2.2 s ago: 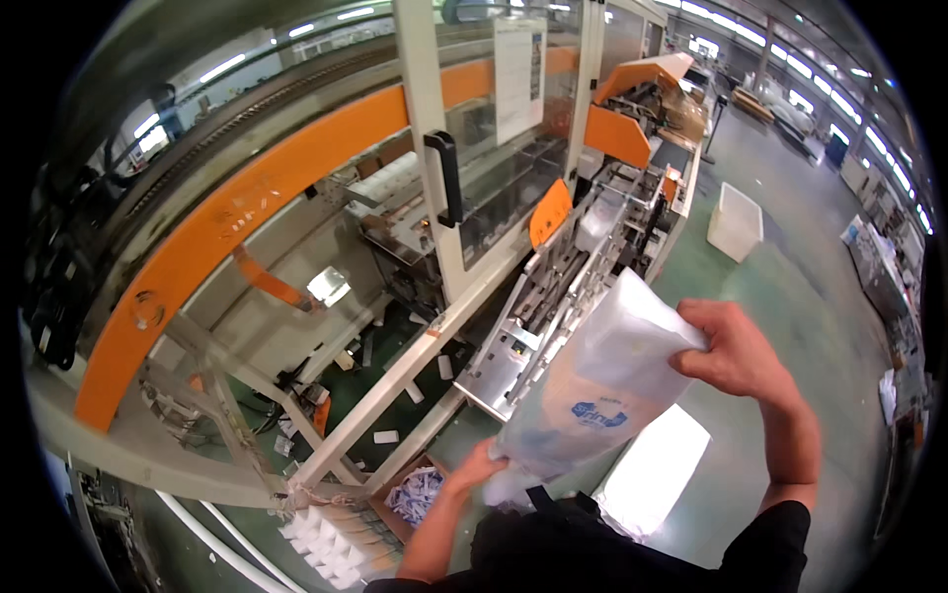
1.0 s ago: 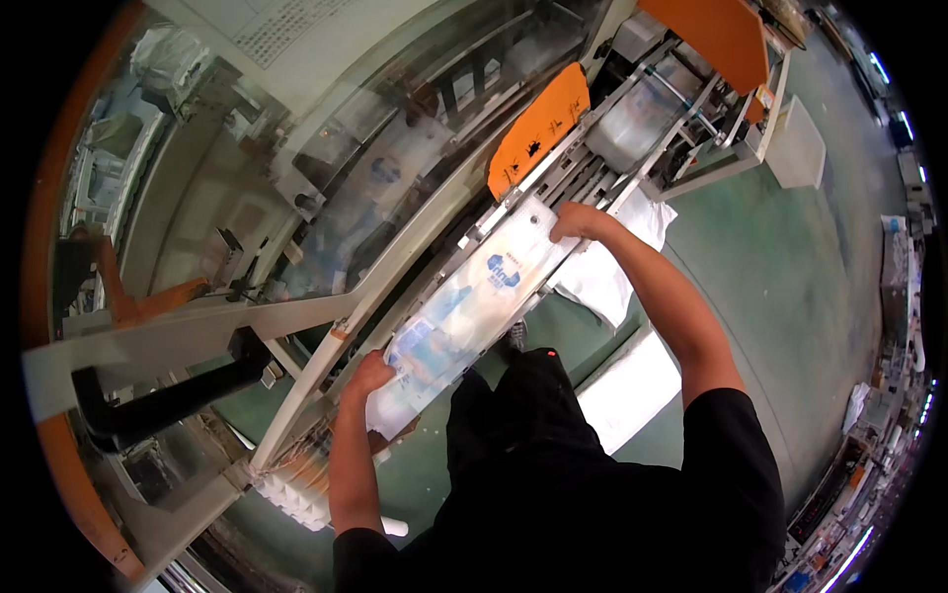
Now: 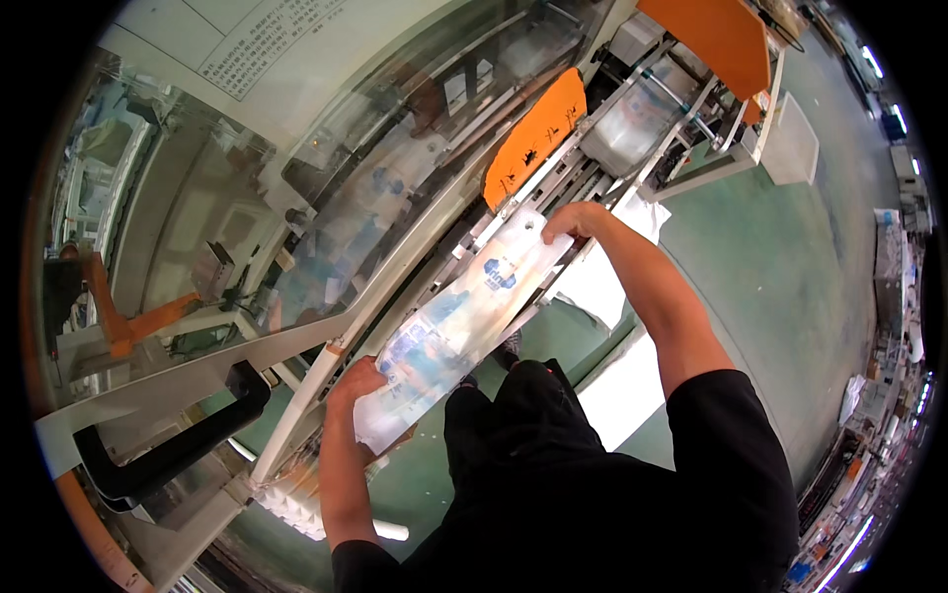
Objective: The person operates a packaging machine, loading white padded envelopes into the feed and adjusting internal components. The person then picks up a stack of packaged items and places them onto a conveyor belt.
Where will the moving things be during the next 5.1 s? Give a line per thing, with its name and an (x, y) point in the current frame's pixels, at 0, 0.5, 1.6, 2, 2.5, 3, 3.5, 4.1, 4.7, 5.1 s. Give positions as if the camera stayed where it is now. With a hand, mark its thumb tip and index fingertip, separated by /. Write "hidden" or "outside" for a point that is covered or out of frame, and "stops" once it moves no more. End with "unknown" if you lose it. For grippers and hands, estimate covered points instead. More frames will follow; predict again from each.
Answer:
left hand: (382, 382)/(384, 369) (381, 377)/(383, 366) (380, 372)/(375, 359) (380, 372)/(379, 362) (383, 370)/(387, 361) (386, 368)/(387, 355) (386, 366)/(388, 354) stops
right hand: (545, 242)/(548, 243) (541, 245)/(542, 244) (534, 248)/(535, 251) (535, 250)/(538, 251) (533, 249)/(535, 245) (536, 251)/(536, 250) (537, 257)/(534, 257) (534, 255)/(530, 253) (537, 256)/(534, 249) (537, 254)/(539, 255)

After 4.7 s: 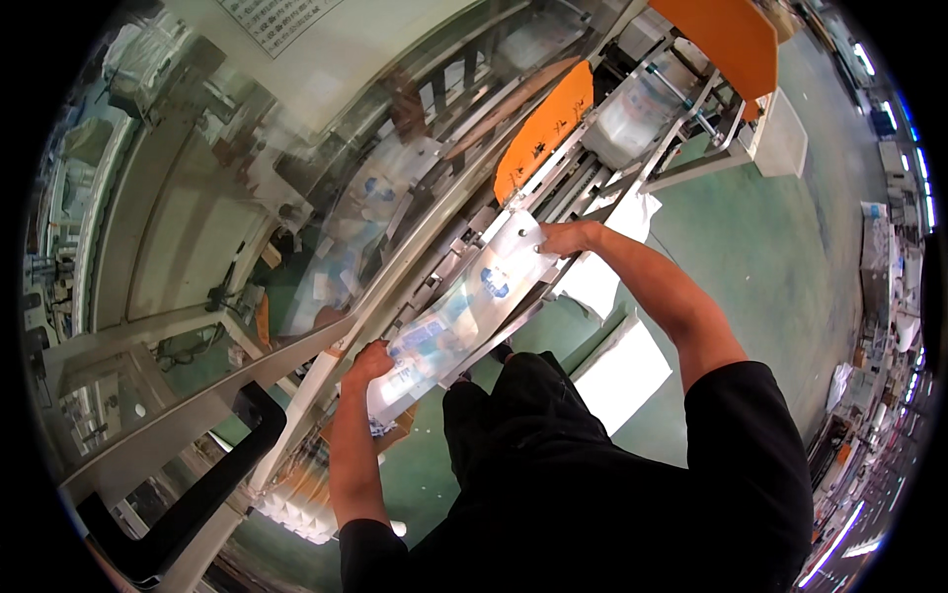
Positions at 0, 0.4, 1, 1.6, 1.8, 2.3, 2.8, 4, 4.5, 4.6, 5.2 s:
left hand: (390, 361)/(389, 348) (389, 360)/(390, 346) (390, 361)/(391, 348) (391, 361)/(392, 350) (391, 362)/(392, 351) (392, 365)/(394, 353) (398, 377)/(396, 366) (387, 368)/(383, 352) (398, 374)/(395, 373) (393, 377)/(392, 376) (365, 374)/(364, 372)
right hand: (538, 249)/(534, 242) (538, 247)/(539, 247) (533, 239)/(539, 229) (524, 235)/(527, 228) (531, 234)/(529, 229) (533, 240)/(533, 235) (528, 255)/(534, 246) (409, 382)/(417, 377) (423, 390)/(430, 386) (422, 395)/(429, 391) (375, 408)/(366, 404)

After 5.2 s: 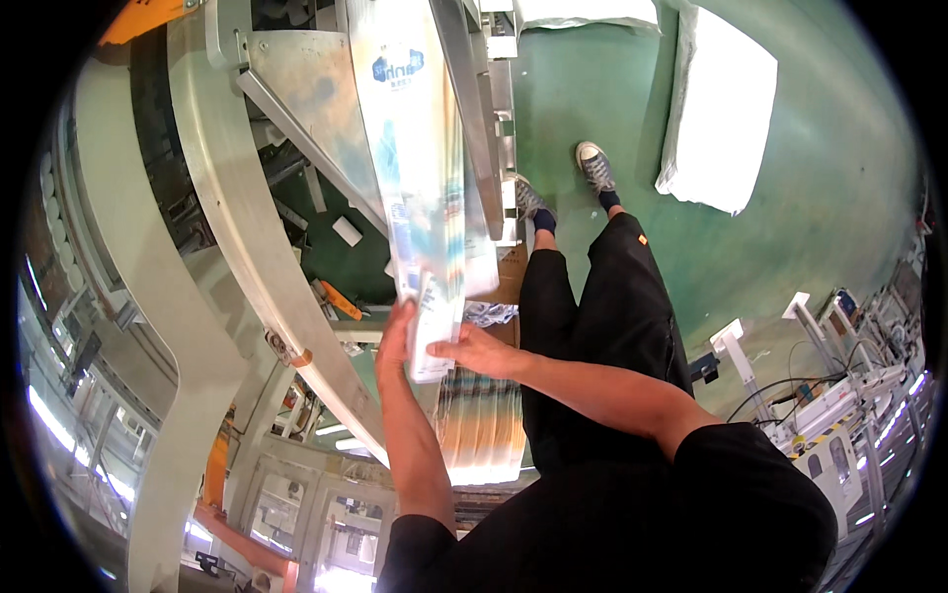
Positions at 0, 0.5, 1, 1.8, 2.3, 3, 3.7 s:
stack of printed plastic bags: (418, 166) (422, 145) (433, 135) (445, 152) (441, 153) (438, 134) (419, 111)
left hand: (409, 303)/(415, 295) (444, 308)/(434, 291) (440, 248)/(423, 231) (421, 250)/(427, 242) (434, 284)/(445, 275) (450, 269)/(453, 265) (562, 338)/(566, 336)
right hand: (433, 347)/(425, 346) (487, 311)/(503, 298) (469, 261)/(478, 236) (479, 309)/(472, 302) (477, 301)/(473, 299) (473, 281)/(480, 277) (709, 146)/(714, 148)

